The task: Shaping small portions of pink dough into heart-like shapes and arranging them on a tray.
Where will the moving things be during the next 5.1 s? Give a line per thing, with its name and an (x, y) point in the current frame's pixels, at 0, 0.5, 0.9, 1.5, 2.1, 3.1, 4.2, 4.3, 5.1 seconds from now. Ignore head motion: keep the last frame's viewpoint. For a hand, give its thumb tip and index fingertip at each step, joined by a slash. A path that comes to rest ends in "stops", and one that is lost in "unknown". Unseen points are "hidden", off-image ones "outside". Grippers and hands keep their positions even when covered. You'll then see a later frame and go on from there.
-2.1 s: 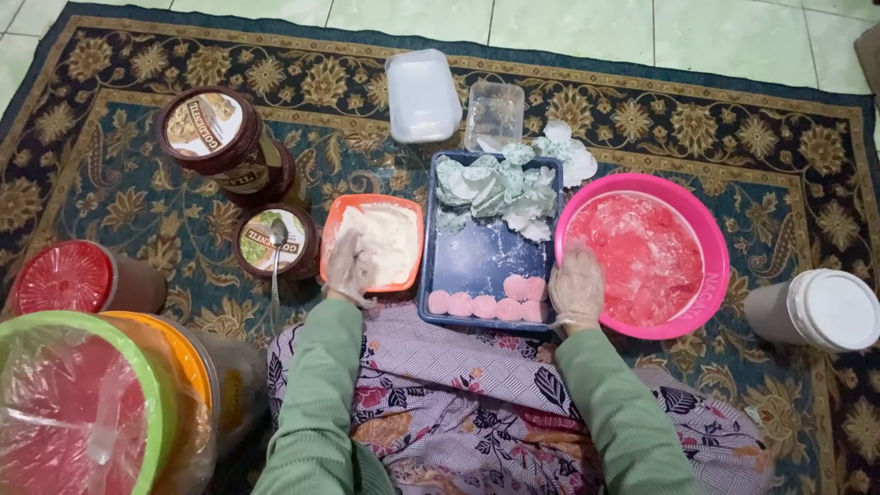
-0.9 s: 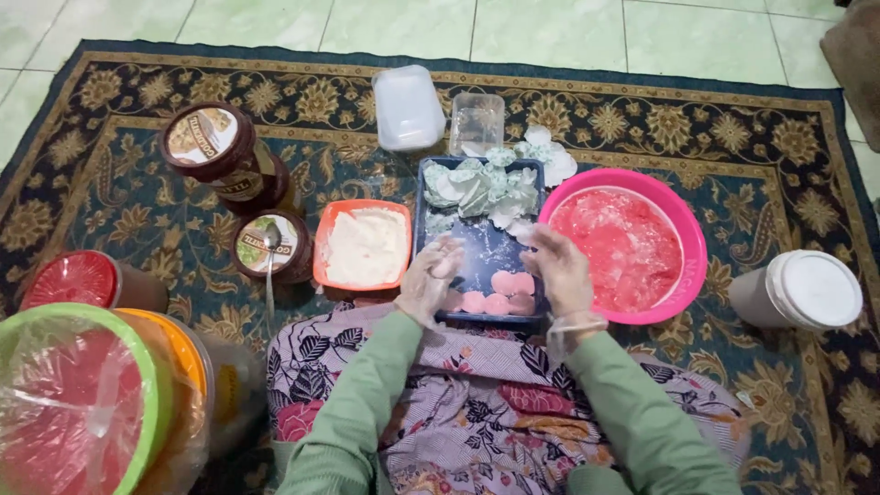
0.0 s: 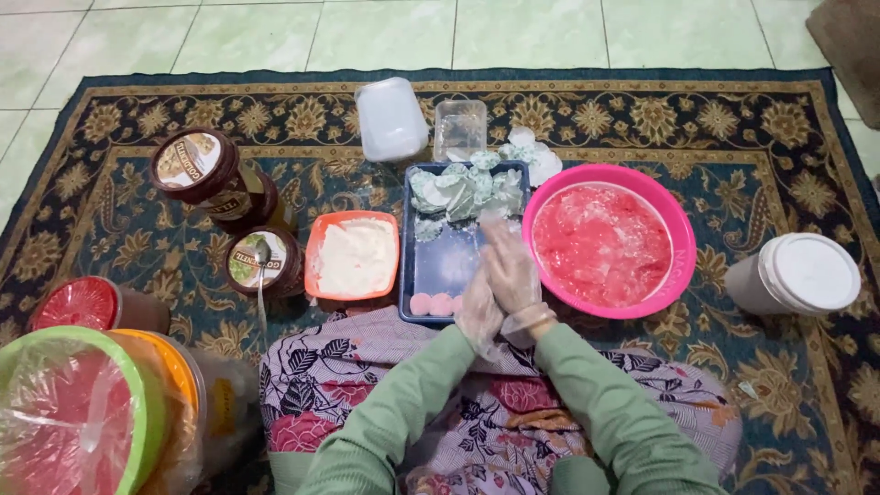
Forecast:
left hand: (477, 244)/(502, 229) (446, 242)/(469, 221) (451, 224)/(472, 205) (463, 240)/(496, 227) (469, 250)/(482, 227) (457, 256)/(483, 240) (473, 283)/(473, 277) (476, 273)/(472, 269) (617, 287)/(606, 264)
right hand: (483, 248)/(476, 222) (447, 288)/(436, 256) (465, 262)/(468, 227) (478, 253)/(488, 217) (468, 265)/(466, 232) (503, 237)/(500, 211) (594, 183)/(587, 169) (605, 180)/(585, 169) (629, 214)/(641, 192)

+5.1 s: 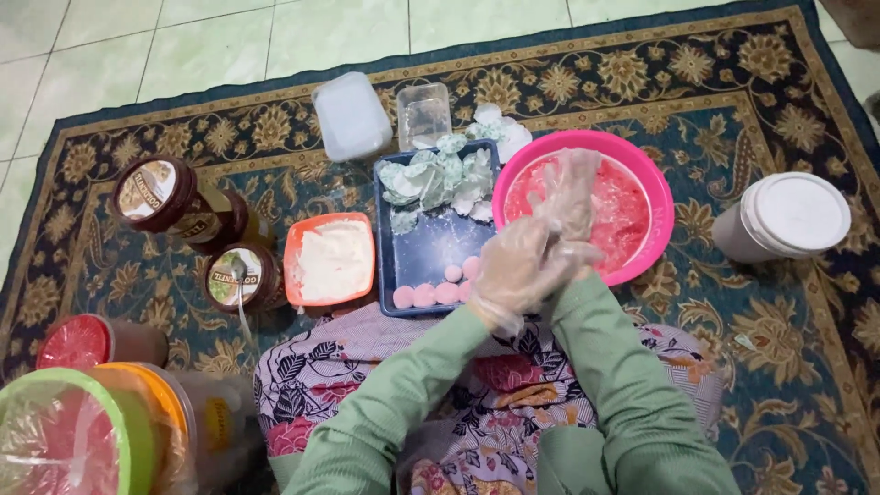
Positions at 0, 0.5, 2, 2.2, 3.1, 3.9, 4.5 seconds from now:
piece of bright pink dough: hidden hidden hidden hidden (580, 237) (595, 197) (554, 205)
left hand: (573, 258)/(559, 236) (569, 271)/(574, 252) (551, 281)/(548, 264) (551, 280)/(541, 270) (547, 284)/(539, 268) (548, 285)/(540, 267) (550, 181)/(564, 167)
right hand: (586, 181)/(598, 157) (612, 154)/(566, 149) (547, 220)/(541, 211) (548, 239)/(541, 232) (577, 240)/(579, 244) (595, 183)/(600, 194) (559, 202)/(553, 198)

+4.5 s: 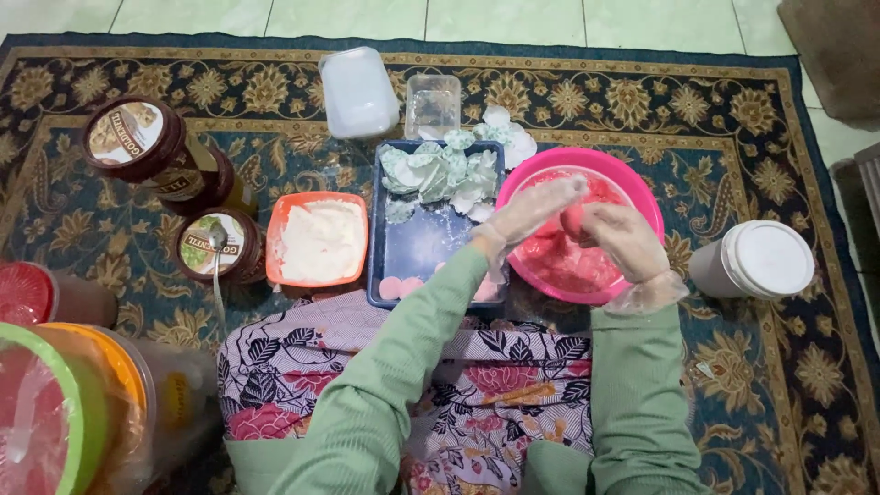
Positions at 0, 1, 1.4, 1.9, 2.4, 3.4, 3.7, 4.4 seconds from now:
piece of bright pink dough: (573, 219) (528, 206) (512, 197) (525, 206) (527, 214) (497, 228) (499, 228) (492, 237)
left hand: (574, 195)/(587, 182) (524, 192)/(521, 186) (499, 187)/(508, 176) (526, 193)/(528, 183) (518, 206)/(530, 193) (509, 228)/(508, 222) (480, 214)/(487, 217) (492, 241)/(491, 229)
right hand: (579, 217)/(573, 212) (541, 237)/(542, 218) (541, 231)/(545, 236) (530, 225)/(531, 199) (508, 227)/(525, 198) (499, 235)/(503, 218) (512, 225)/(519, 210) (501, 225)/(507, 216)

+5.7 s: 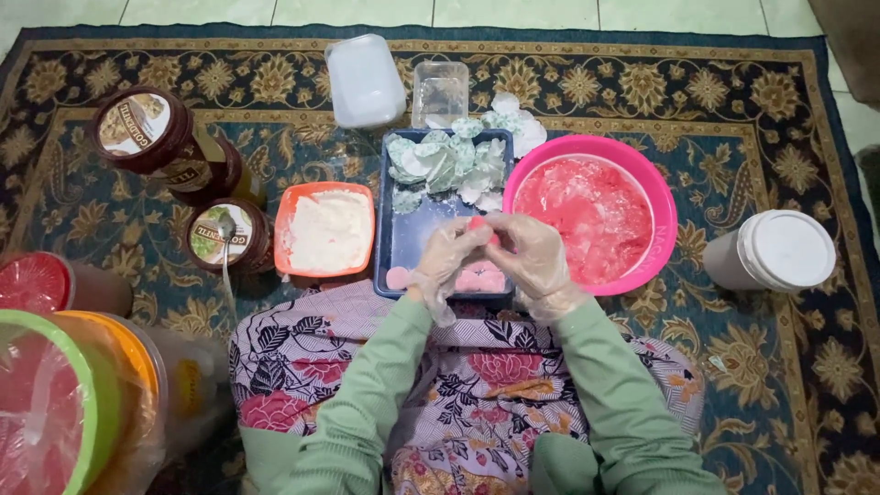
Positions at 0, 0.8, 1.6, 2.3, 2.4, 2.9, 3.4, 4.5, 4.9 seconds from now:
piece of bright pink dough: (480, 227) (471, 217) (476, 229) (472, 208) (474, 212) (477, 228) (461, 223) (480, 228) (456, 221)
left hand: (501, 224)/(497, 222) (453, 212)/(460, 201) (489, 224)/(485, 226) (444, 199)/(454, 199) (448, 205)/(461, 199) (485, 221)/(489, 219) (448, 205)/(450, 203) (492, 221)/(492, 216) (435, 195)/(441, 204)
right hand: (481, 239)/(484, 219) (501, 219)/(499, 195) (478, 238)/(476, 224) (506, 216)/(512, 187) (501, 215)/(509, 185) (464, 252)/(470, 215) (477, 239)/(481, 227) (475, 245)/(478, 219) (474, 241)/(479, 229)

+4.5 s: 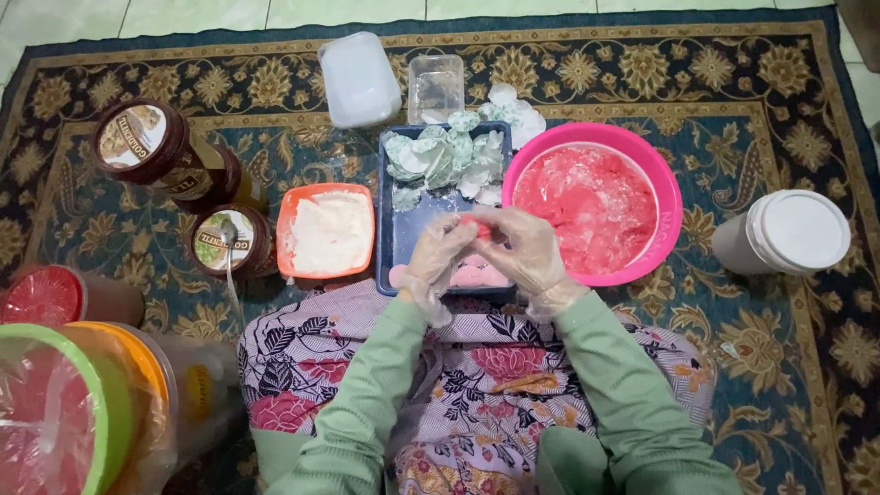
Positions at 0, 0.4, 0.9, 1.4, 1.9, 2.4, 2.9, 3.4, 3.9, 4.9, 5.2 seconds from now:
piece of bright pink dough: (474, 226) (450, 219) (452, 216) (464, 228) (457, 220) (477, 211) (479, 227) (463, 215) (484, 210) (469, 210) (475, 199)
left hand: (486, 217)/(487, 212) (428, 193)/(434, 202) (422, 214)/(427, 202) (455, 219)/(464, 213) (444, 200)/(447, 201) (443, 210)/(461, 202) (479, 221)/(483, 211) (442, 190)/(446, 198) (458, 210)/(474, 198) (443, 192)/(449, 195) (461, 180)/(476, 183)
right hand: (469, 243)/(471, 216) (468, 239)/(473, 227) (479, 224)/(488, 185) (456, 247)/(468, 204) (473, 237)/(479, 217) (505, 203)/(512, 172) (464, 250)/(469, 210) (478, 228)/(487, 211) (516, 196)/(523, 162) (487, 227)/(494, 206) (517, 199)/(519, 169)

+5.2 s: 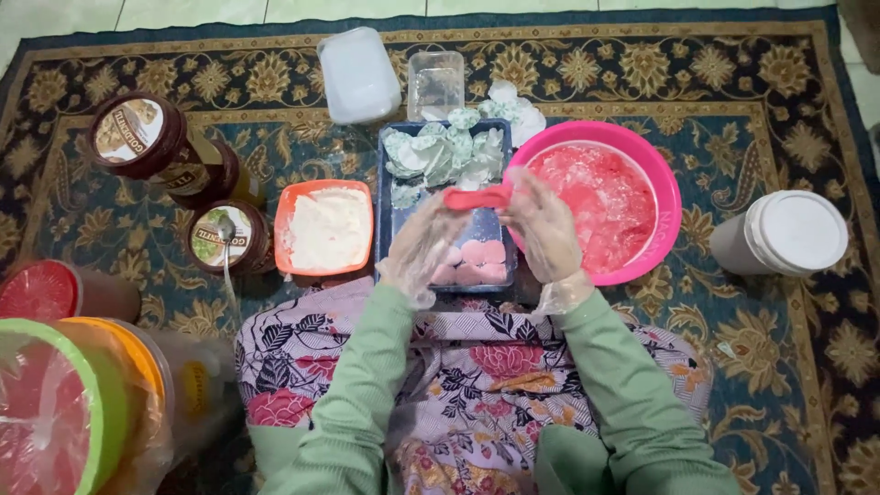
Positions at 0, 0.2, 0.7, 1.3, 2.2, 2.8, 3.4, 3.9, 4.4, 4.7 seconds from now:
piece of bright pink dough: (476, 198) (478, 218) (472, 228) (450, 229) (482, 231) (477, 226) (460, 224) (480, 210) (475, 216) (474, 224)
left hand: (462, 179)/(476, 182) (469, 211)/(483, 204) (478, 213)/(478, 218) (438, 205)/(441, 219) (476, 220)/(484, 226) (481, 222)/(482, 227) (449, 213)/(456, 208) (471, 217)/(476, 200) (469, 215)/(477, 205) (483, 219)/(484, 219)
right hand: (518, 199)/(519, 168) (478, 220)/(477, 207) (463, 246)/(465, 219) (462, 248)/(456, 240) (470, 238)/(475, 201) (478, 238)/(473, 219) (473, 247)/(469, 238) (499, 205)/(502, 184) (471, 238)/(486, 186) (473, 236)/(471, 219)

